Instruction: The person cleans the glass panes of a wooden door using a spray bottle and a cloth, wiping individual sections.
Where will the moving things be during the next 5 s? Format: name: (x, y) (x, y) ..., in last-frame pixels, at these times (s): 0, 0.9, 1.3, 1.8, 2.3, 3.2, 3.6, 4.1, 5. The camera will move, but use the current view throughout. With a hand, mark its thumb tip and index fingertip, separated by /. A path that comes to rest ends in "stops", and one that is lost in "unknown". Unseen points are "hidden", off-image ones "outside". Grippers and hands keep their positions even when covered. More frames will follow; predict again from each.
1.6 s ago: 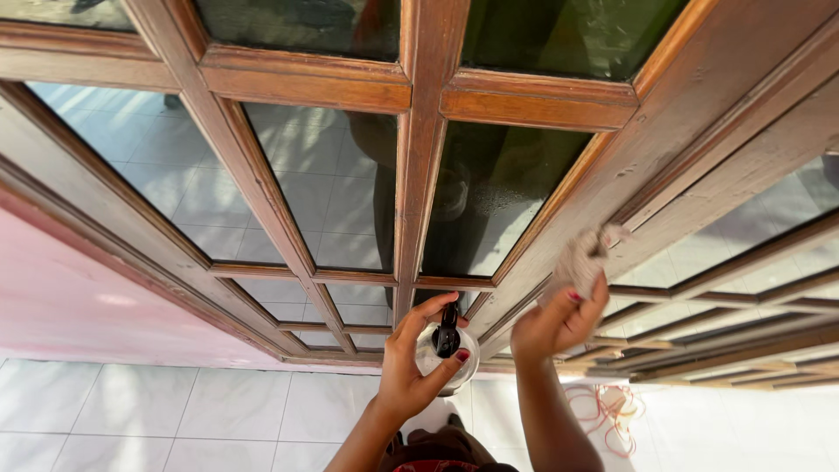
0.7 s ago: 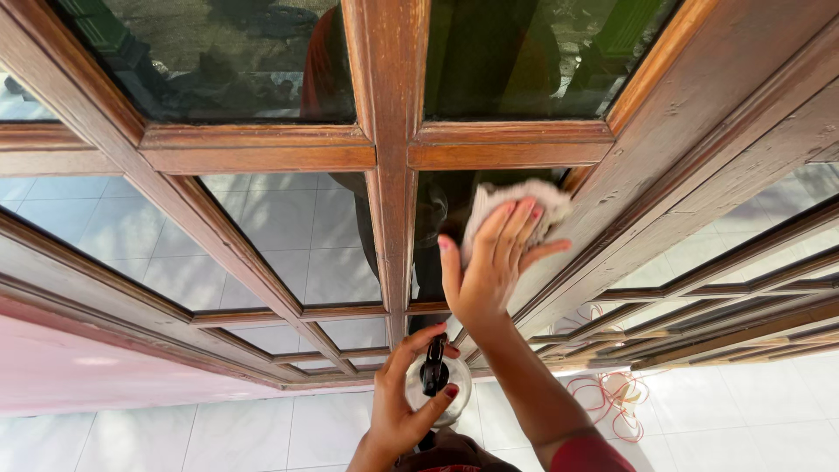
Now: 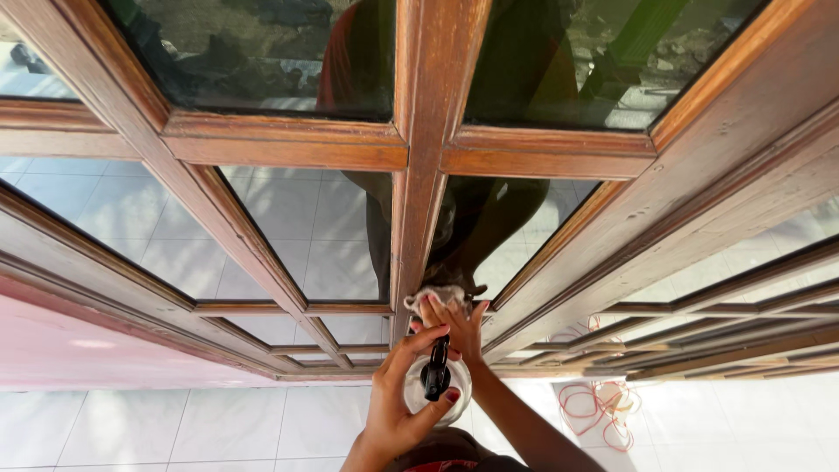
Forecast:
clear spray bottle with black nozzle: (437, 384) (449, 378) (454, 385) (441, 388) (444, 394) (450, 396) (444, 403) (450, 401) (444, 394)
pinkish-beige cloth: (438, 300) (482, 289) (520, 234) (434, 290) (452, 240) (505, 259) (440, 238) (429, 299) (453, 298)
left hand: (452, 390)/(440, 328) (465, 384)/(455, 321) (472, 393)/(460, 330) (460, 394)/(445, 333) (462, 398)/(448, 336) (467, 404)/(457, 341) (463, 408)/(447, 346) (468, 409)/(454, 344) (462, 402)/(450, 340)
right hand: (415, 324)/(425, 298) (445, 309)/(476, 289) (467, 259)/(514, 229) (419, 304)/(423, 284) (422, 277)/(438, 240) (462, 281)/(487, 258) (418, 275)/(431, 243) (416, 323)/(429, 324) (434, 316)/(447, 306)

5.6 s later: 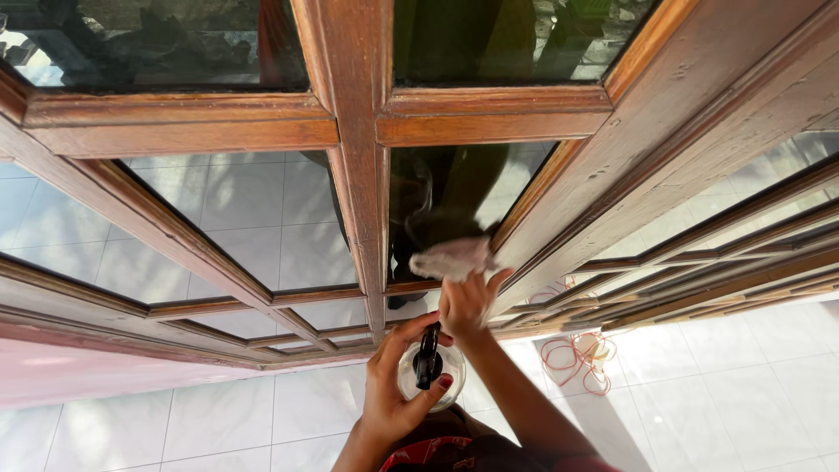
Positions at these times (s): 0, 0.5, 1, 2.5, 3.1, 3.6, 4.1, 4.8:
clear spray bottle with black nozzle: (430, 370) (427, 367) (360, 358) (263, 393) (254, 395) (272, 385) (280, 381) (265, 386)
pinkish-beige cloth: (454, 258) (456, 213) (396, 274) (341, 190) (339, 287) (307, 177) (369, 286) (320, 267)
left hand: (449, 374)/(432, 313) (446, 371)/(425, 312) (377, 355)/(345, 301) (280, 400)/(272, 333) (276, 399)/(259, 336) (292, 393)/(280, 327) (302, 387)/(292, 322) (284, 394)/(275, 327)
right hand: (449, 269)/(446, 275) (431, 244)/(435, 232) (427, 275)/(413, 275) (273, 255)/(330, 187) (297, 317)/(309, 280) (244, 229)/(281, 161) (329, 303)/(361, 274) (277, 316)/(298, 264)

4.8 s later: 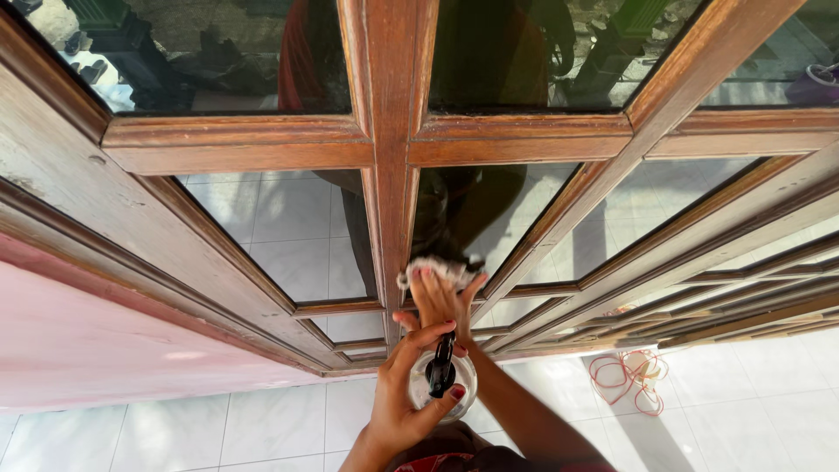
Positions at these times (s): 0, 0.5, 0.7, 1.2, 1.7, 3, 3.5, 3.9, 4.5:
clear spray bottle with black nozzle: (442, 379) (445, 379) (444, 382) (447, 386) (448, 383) (447, 389) (455, 390) (456, 401) (456, 397)
pinkish-beige cloth: (438, 273) (501, 254) (529, 186) (432, 293) (456, 194) (445, 207) (466, 293) (516, 186) (528, 191)
left hand: (460, 388)/(446, 324) (463, 388)/(453, 325) (462, 391)/(452, 328) (464, 396)/(456, 332) (467, 391)/(455, 329) (468, 397)/(454, 332) (475, 398)/(460, 335) (477, 410)/(466, 344) (477, 404)/(465, 342)
right hand: (398, 319)/(417, 270) (446, 285)/(486, 248) (443, 247)/(504, 181) (401, 329)/(417, 292) (403, 267)/(428, 196) (413, 238)/(419, 211) (439, 315)/(458, 289) (443, 223)/(490, 181) (466, 225)/(506, 185)

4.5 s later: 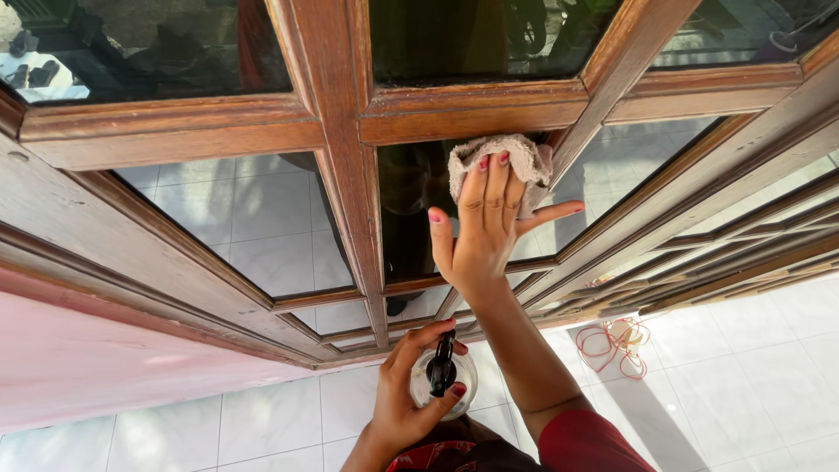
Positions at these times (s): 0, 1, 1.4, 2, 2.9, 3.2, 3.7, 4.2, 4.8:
clear spray bottle with black nozzle: (442, 378) (426, 381) (429, 374) (442, 374) (303, 377) (280, 406) (280, 403) (278, 405) (291, 403)
pinkish-beige cloth: (499, 168) (420, 207) (444, 281) (451, 197) (455, 264) (329, 188) (353, 241) (299, 247) (254, 182)
left hand: (462, 383)/(448, 323) (446, 387)/(427, 326) (449, 379)/(430, 320) (461, 379)/(442, 316) (322, 370)/(298, 323) (297, 406)/(279, 351) (296, 407)/(286, 345) (298, 409)/(283, 343) (312, 407)/(297, 344)
right hand: (440, 207)/(477, 164) (383, 245)/(396, 208) (424, 298)/(435, 273) (432, 233)/(434, 202) (439, 294)/(444, 269) (267, 246)/(312, 186) (307, 281)/(350, 234) (265, 296)/(288, 245) (204, 260)/(241, 183)

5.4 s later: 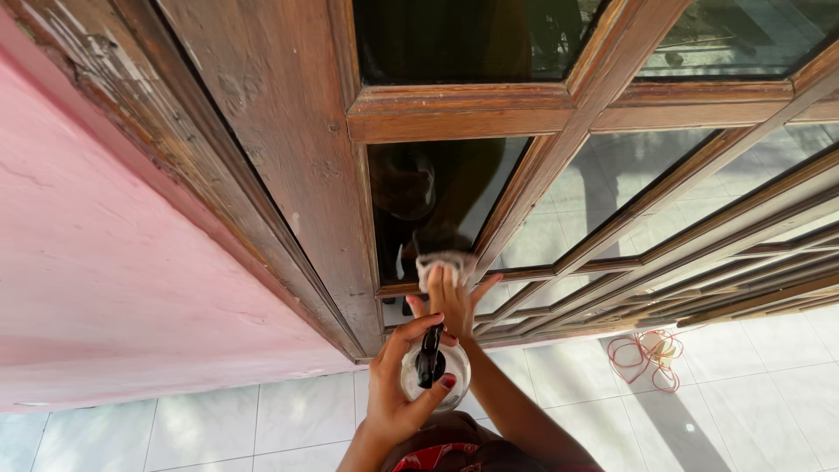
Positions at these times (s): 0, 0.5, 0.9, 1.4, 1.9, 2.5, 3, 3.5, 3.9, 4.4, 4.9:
clear spray bottle with black nozzle: (433, 370) (435, 384) (416, 383) (425, 376) (423, 386) (423, 383) (434, 375) (438, 376) (439, 389) (429, 392) (440, 395)
pinkish-beige cloth: (446, 267) (483, 166) (401, 265) (449, 275) (411, 196) (408, 255) (486, 172) (436, 284) (453, 167) (424, 287) (403, 163)
left hand: (450, 376)/(435, 318) (451, 394)/(439, 330) (437, 387)/(415, 329) (443, 383)/(425, 324) (440, 395)/(426, 333) (443, 389)/(425, 329) (455, 381)/(439, 324) (456, 386)/(443, 324) (459, 398)/(444, 336) (451, 402)/(433, 339) (462, 404)/(449, 342)
right hand: (411, 294)/(442, 261) (422, 212)/(472, 160) (371, 305)/(393, 266) (417, 299)/(441, 271) (366, 241)/(394, 189) (385, 284)/(395, 273) (442, 204)/(469, 168) (416, 305)/(429, 296) (412, 210)/(434, 179) (423, 306)/(424, 297) (364, 212)/(395, 208)

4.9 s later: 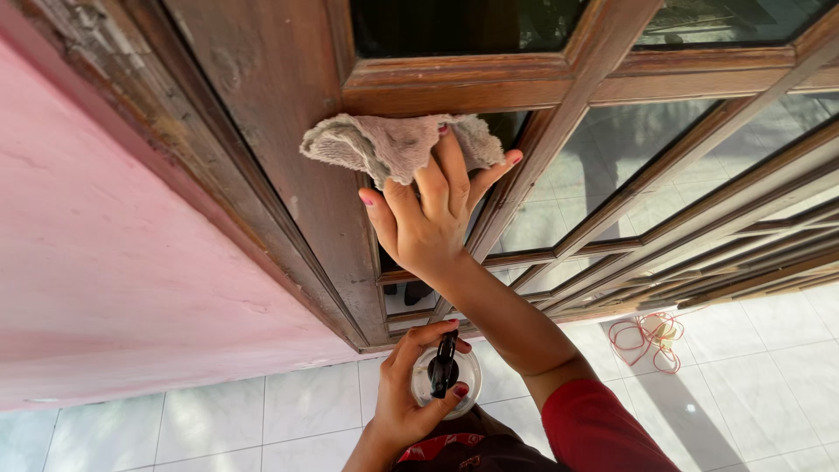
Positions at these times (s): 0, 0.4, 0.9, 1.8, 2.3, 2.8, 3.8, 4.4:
clear spray bottle with black nozzle: (444, 375) (443, 372) (448, 382) (428, 426) (446, 429) (453, 429) (552, 399) (561, 404)
pinkish-beige cloth: (400, 146) (474, 152) (462, 211) (443, 260) (432, 203) (450, 164) (590, 123) (498, 232)
left hand: (466, 383)/(451, 323) (461, 381)/(450, 322) (467, 393)/(457, 331) (450, 436)/(435, 371) (466, 441)/(456, 376) (473, 441)/(463, 377) (571, 408)/(553, 350) (579, 411)/(562, 356)
right hand: (363, 196)/(394, 191) (437, 183)/(466, 171) (452, 234)/(463, 209) (427, 278)/(434, 254) (416, 232)/(423, 211) (432, 204)/(441, 179) (533, 183)/(570, 133) (471, 265)/(479, 232)

